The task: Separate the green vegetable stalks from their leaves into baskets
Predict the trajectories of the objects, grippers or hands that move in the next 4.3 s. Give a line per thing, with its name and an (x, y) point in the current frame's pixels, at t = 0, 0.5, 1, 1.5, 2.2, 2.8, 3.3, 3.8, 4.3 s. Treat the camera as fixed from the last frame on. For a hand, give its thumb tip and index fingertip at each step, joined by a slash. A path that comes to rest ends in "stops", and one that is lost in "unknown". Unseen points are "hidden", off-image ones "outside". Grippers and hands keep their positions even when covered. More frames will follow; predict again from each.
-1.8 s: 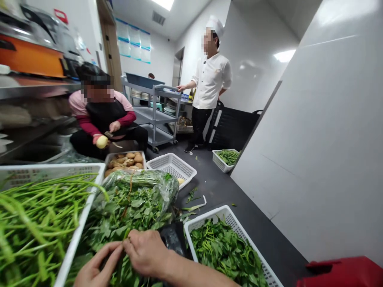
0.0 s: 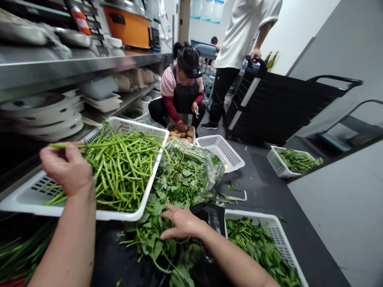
green vegetable stalk: hidden hidden hidden (172, 170) (168, 192) (175, 195) (165, 179) (181, 180) (178, 193)
right hand: (161, 232)/(161, 212) (174, 165)/(172, 167) (165, 189)/(164, 190) (175, 197)/(171, 190) (203, 202)/(196, 203) (203, 226)/(192, 226) (194, 202)/(194, 201) (203, 187)/(205, 192) (248, 222)/(249, 219)

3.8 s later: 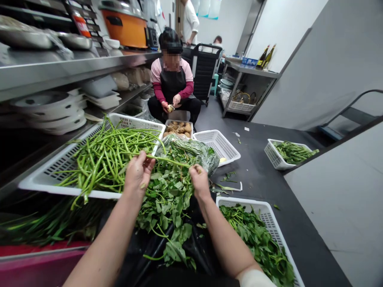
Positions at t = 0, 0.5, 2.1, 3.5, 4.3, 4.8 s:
green vegetable stalk: (168, 160) (165, 171) (169, 192) hidden hidden hidden
right hand: (188, 168)/(190, 172) (229, 199)/(231, 197) (185, 214)/(192, 224) (184, 181)/(189, 182) (191, 182)/(190, 184) (175, 192)/(177, 195)

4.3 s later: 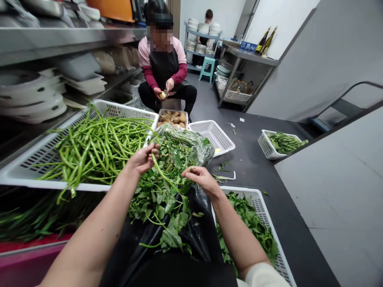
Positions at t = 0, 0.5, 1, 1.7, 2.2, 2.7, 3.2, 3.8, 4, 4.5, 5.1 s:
green vegetable stalk: (164, 175) (165, 173) (174, 174) (169, 184) (168, 191) (174, 188) (166, 187) (178, 193) (181, 185) (172, 185) (158, 198)
left hand: (153, 145)/(156, 146) (160, 142)/(162, 146) (165, 153)/(167, 160) (160, 165)/(163, 166) (169, 172)/(170, 174) (171, 169)/(174, 174) (165, 174)/(163, 182) (175, 196)/(172, 203) (156, 186)/(155, 186) (178, 188)/(181, 197) (137, 156)/(134, 163)
right hand: (186, 173)/(185, 175) (169, 184)/(171, 186) (201, 171)/(203, 179) (177, 190)/(174, 192) (171, 193)/(176, 191) (177, 195)/(177, 199) (184, 188)/(183, 196) (181, 197)/(183, 205) (185, 193)/(186, 201) (172, 204)/(172, 210) (179, 215)/(183, 227)

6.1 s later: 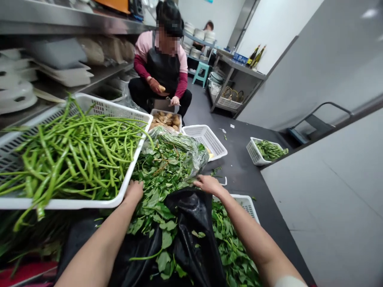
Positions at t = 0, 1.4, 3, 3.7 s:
large bunch of leafy greens: (177, 147) (177, 147) hidden (169, 156)
clear plastic bag: (194, 151) (194, 151) (191, 144) (191, 151)
left hand: (142, 191)/(144, 185) (166, 169)/(167, 163) (166, 116)/(169, 113) (169, 166)/(170, 155)
right hand: (192, 183)/(195, 183) (157, 190)/(154, 187) unknown

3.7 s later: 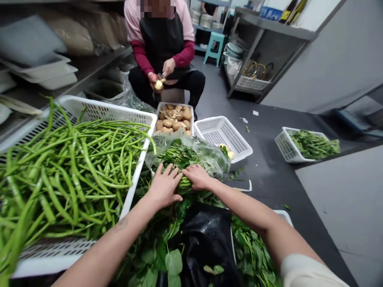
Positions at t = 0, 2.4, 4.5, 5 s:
large bunch of leafy greens: (180, 171) (216, 225) (222, 266) (201, 279)
left hand: (179, 192)/(180, 173) (203, 242)/(194, 221) (194, 255)/(181, 247) (167, 275)/(151, 284)
right hand: (192, 182)/(183, 173) (197, 246)/(207, 249) (191, 257)/(190, 258) (180, 254)/(167, 220)

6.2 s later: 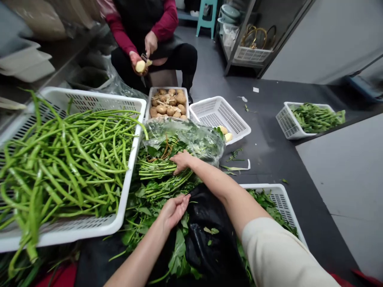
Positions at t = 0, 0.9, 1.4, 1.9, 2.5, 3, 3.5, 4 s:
large bunch of leafy greens: (163, 175) hidden outside outside stops
handful of leafy stalks: hidden hidden hidden hidden outside (183, 242) (175, 273) (185, 264)
left hand: (183, 199)/(183, 191) (192, 139)/(166, 100) (166, 171)/(163, 149) (160, 253)/(166, 235) (172, 206)/(175, 205) (166, 191)/(164, 188) (172, 201)/(168, 203) (183, 212)/(180, 213)
right hand: (174, 175)/(171, 164) (196, 112)/(194, 103) (169, 171)/(170, 166) (172, 187)/(176, 193) (168, 247)/(173, 242) (197, 284)/outside outside outside

